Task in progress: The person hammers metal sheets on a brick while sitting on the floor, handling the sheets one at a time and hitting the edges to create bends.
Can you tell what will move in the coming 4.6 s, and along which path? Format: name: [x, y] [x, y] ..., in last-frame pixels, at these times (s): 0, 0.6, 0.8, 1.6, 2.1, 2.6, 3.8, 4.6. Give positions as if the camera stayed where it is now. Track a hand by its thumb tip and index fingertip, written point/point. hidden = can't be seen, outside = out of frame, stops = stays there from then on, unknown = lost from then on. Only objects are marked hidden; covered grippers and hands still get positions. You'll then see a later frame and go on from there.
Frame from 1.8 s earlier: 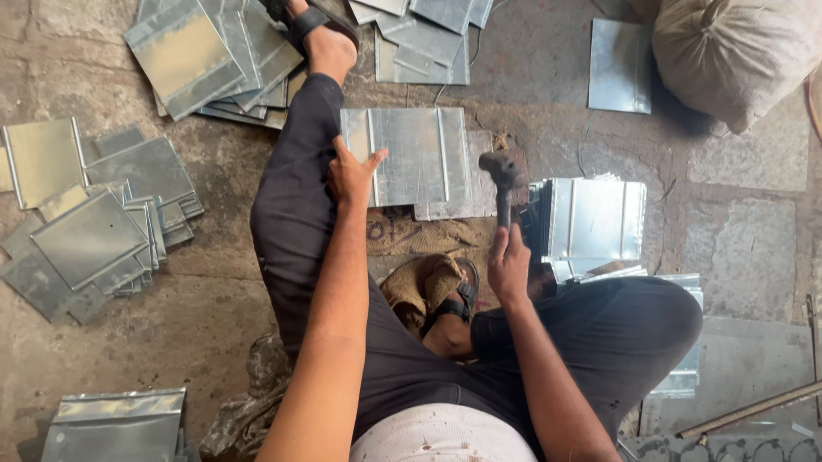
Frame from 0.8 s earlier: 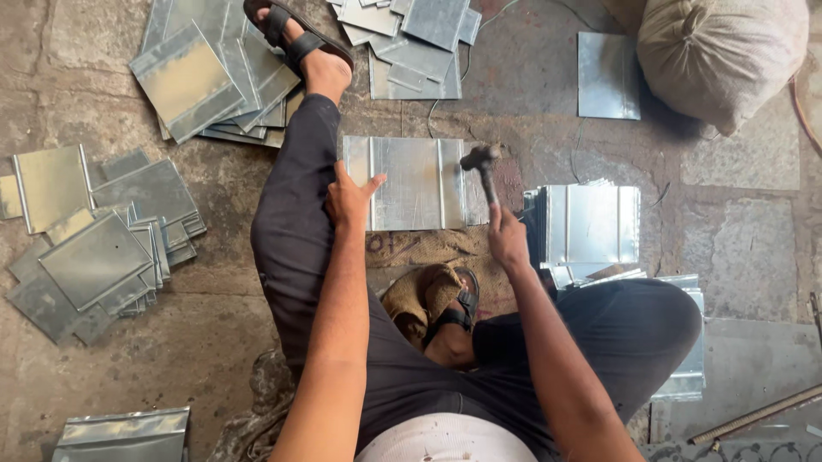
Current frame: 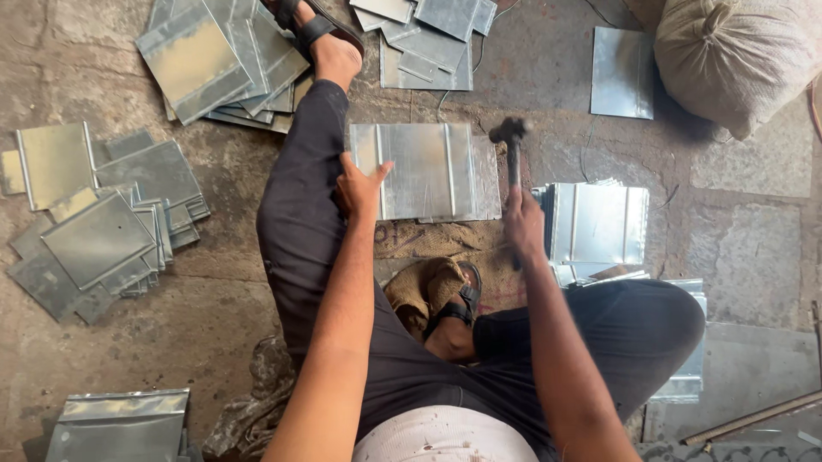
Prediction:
ball-peen hammer: [514, 162] [725, 317] [691, 386] [481, 219] [728, 390] [760, 326] [490, 192] [597, 161]
ridged rectangular metal sheet: [411, 171] [419, 158] [418, 158] [422, 154] [422, 159] [426, 161] [423, 168] [426, 168]
left hand: [392, 166]/[350, 157] [394, 157]/[356, 144] [393, 157]/[354, 144] [395, 154]/[358, 141] [395, 158]/[356, 145] [397, 160]/[359, 146] [395, 163]/[357, 149] [396, 169]/[359, 154]
right hand: [516, 191]/[508, 208] [631, 324]/[594, 284] [610, 338]/[577, 282] [503, 262]/[500, 276] [619, 335]/[593, 304] [648, 315]/[627, 298] [506, 250]/[497, 269] [573, 256]/[547, 272]

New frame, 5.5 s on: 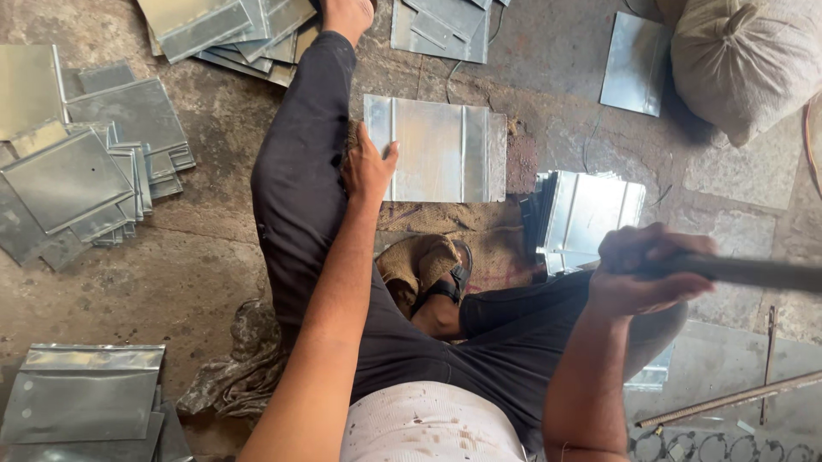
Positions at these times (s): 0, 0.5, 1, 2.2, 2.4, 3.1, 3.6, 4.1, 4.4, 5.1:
ball-peen hammer: [758, 272] [547, 144] [485, 191] [757, 342] [488, 187] [498, 182] [770, 328] [712, 150] [675, 279] [670, 256]
ridged rectangular metal sheet: [425, 150] [420, 154] [429, 162] [427, 170] [425, 170] [428, 174] stops
left hand: [394, 145]/[357, 122] [393, 153]/[355, 131] [398, 155]/[355, 132] [397, 161]/[358, 140] [396, 161]/[357, 139] [398, 167]/[365, 153] stops
right hand: [686, 274]/[646, 250] [537, 230]/[514, 247] [487, 236]/[485, 246] [662, 289]/[636, 258] [502, 229]/[495, 240] [510, 233]/[496, 238] [696, 300]/[668, 261] [633, 232]/[601, 225] [573, 262]/[574, 238] [575, 240]/[549, 233]

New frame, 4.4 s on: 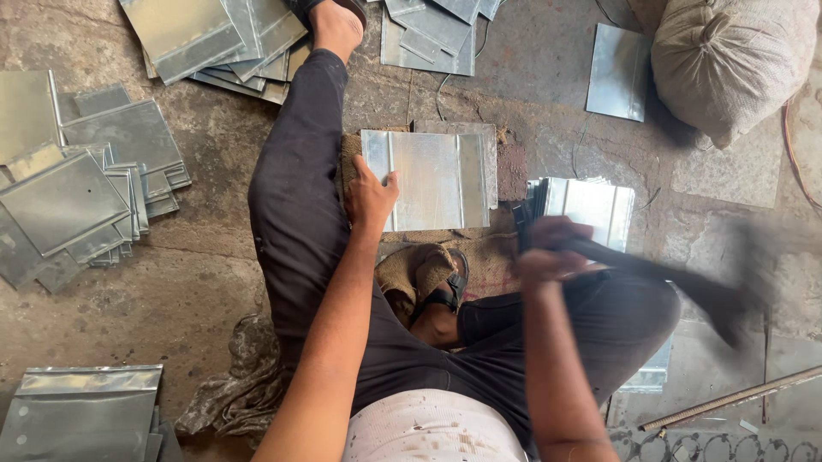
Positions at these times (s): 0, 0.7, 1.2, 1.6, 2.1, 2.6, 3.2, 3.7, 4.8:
ball-peen hammer: [668, 273] [661, 251] [539, 132] [492, 153] [545, 230] [586, 221] [519, 229] [520, 216] [527, 203]
ridged rectangular metal sheet: [423, 180] [424, 182] [425, 178] [417, 166] [417, 133] [412, 132] [414, 127] [413, 133] [402, 143]
left hand: [393, 173]/[359, 157] [392, 175]/[356, 158] [395, 169]/[360, 149] [385, 151]/[352, 137] [387, 125]/[353, 110] [384, 123]/[347, 110] [360, 125]/[352, 122] [442, 220]/[432, 220] [366, 145]/[337, 132]
right hand: [566, 260]/[567, 236] [568, 238]/[542, 231] [517, 204]/[502, 221] [505, 217]/[493, 234] [512, 270]/[505, 265] [535, 270]/[512, 272] [491, 270]/[497, 282] [493, 255]/[500, 263] [508, 253]/[496, 263]

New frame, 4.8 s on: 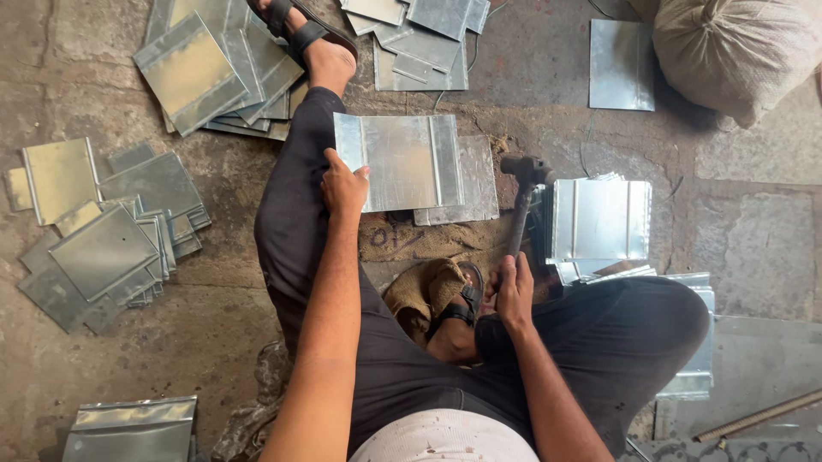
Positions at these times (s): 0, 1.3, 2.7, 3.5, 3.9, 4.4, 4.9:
ball-peen hammer: [523, 205] [579, 206] [475, 163] [755, 343] [497, 208] [726, 330] [743, 287]
ridged rectangular metal sheet: [399, 162] [400, 164] [406, 179] [420, 152] stops
left hand: [367, 167]/[339, 158] [369, 171]/[343, 163] [369, 182]/[344, 173] [389, 162]/[362, 156] stops
right hand: [508, 256]/[499, 267] [535, 245]/[516, 245] [496, 191]/[491, 213] [732, 361]/[681, 301] [508, 252]/[497, 267] [614, 300]/[595, 271] [681, 302]/[640, 278]

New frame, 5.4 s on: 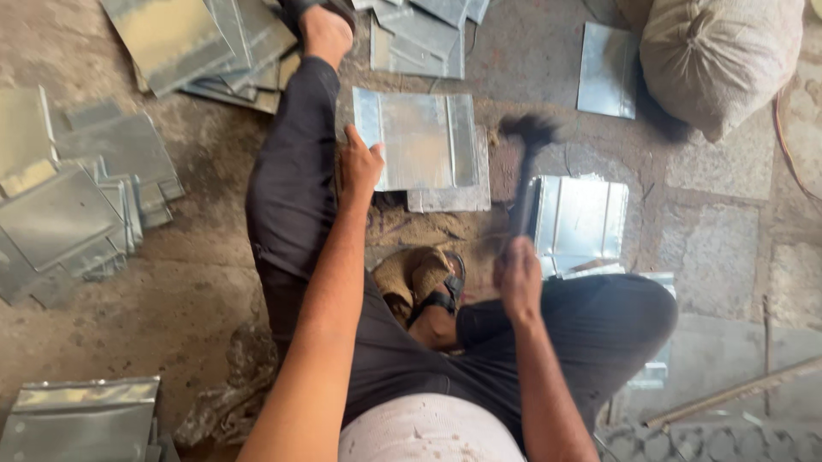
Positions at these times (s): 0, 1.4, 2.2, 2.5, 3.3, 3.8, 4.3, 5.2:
ball-peen hammer: [525, 173] [505, 164] [636, 150] [601, 247] [465, 198] [729, 322] [693, 154] [701, 295]
ridged rectangular metal sheet: [415, 140] [413, 152] [418, 159] [416, 161] [418, 169] [421, 170] [420, 169] [421, 177]
left hand: [378, 146]/[353, 131] [377, 157]/[354, 145] [380, 163]/[356, 148] [377, 165]/[355, 151] [380, 173]/[352, 154] [380, 173]/[353, 153] [380, 174]/[357, 156] [382, 181]/[360, 164]
right hand: [522, 243]/[505, 260] [516, 235]/[501, 254] [586, 233]/[569, 240] [541, 257]/[526, 253] [486, 241]/[481, 256] [607, 254]/[578, 242] [608, 244]/[588, 235] [576, 233]/[561, 224]

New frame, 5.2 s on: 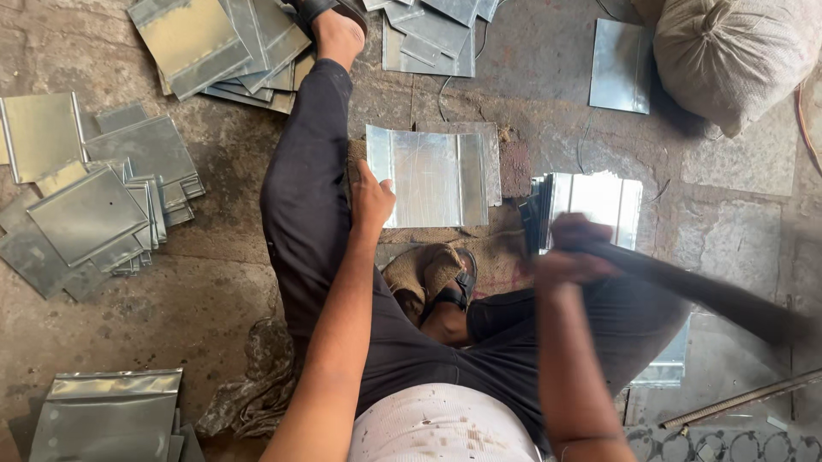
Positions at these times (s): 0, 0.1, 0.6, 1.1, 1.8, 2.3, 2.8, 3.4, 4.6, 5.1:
ball-peen hammer: [706, 293] [481, 208] [735, 278] [681, 117] [570, 102] [486, 143] [464, 183] [471, 186] [462, 220] [482, 269]
ridged rectangular metal sheet: [426, 178] [429, 179] [428, 182] [429, 178] [424, 176] [423, 173] [418, 151] [416, 142] [403, 144] [449, 185]
left hand: [388, 183]/[367, 167] [389, 183]/[369, 167] [390, 186]/[369, 171] [390, 184]/[368, 167] [390, 182]/[366, 163] [384, 176]/[358, 154] [381, 157]/[360, 142] [378, 146]/[358, 133] [372, 160]/[347, 143] [422, 199]/[418, 187]
right hand: [579, 232]/[564, 223] [498, 229]/[494, 235] [626, 232]/[601, 222] [613, 195]/[592, 198] [552, 183]/[529, 198] [499, 196]/[492, 214] [478, 225]/[472, 241] [485, 229]/[477, 248] [457, 264]/[458, 262] [464, 284]/[466, 289]

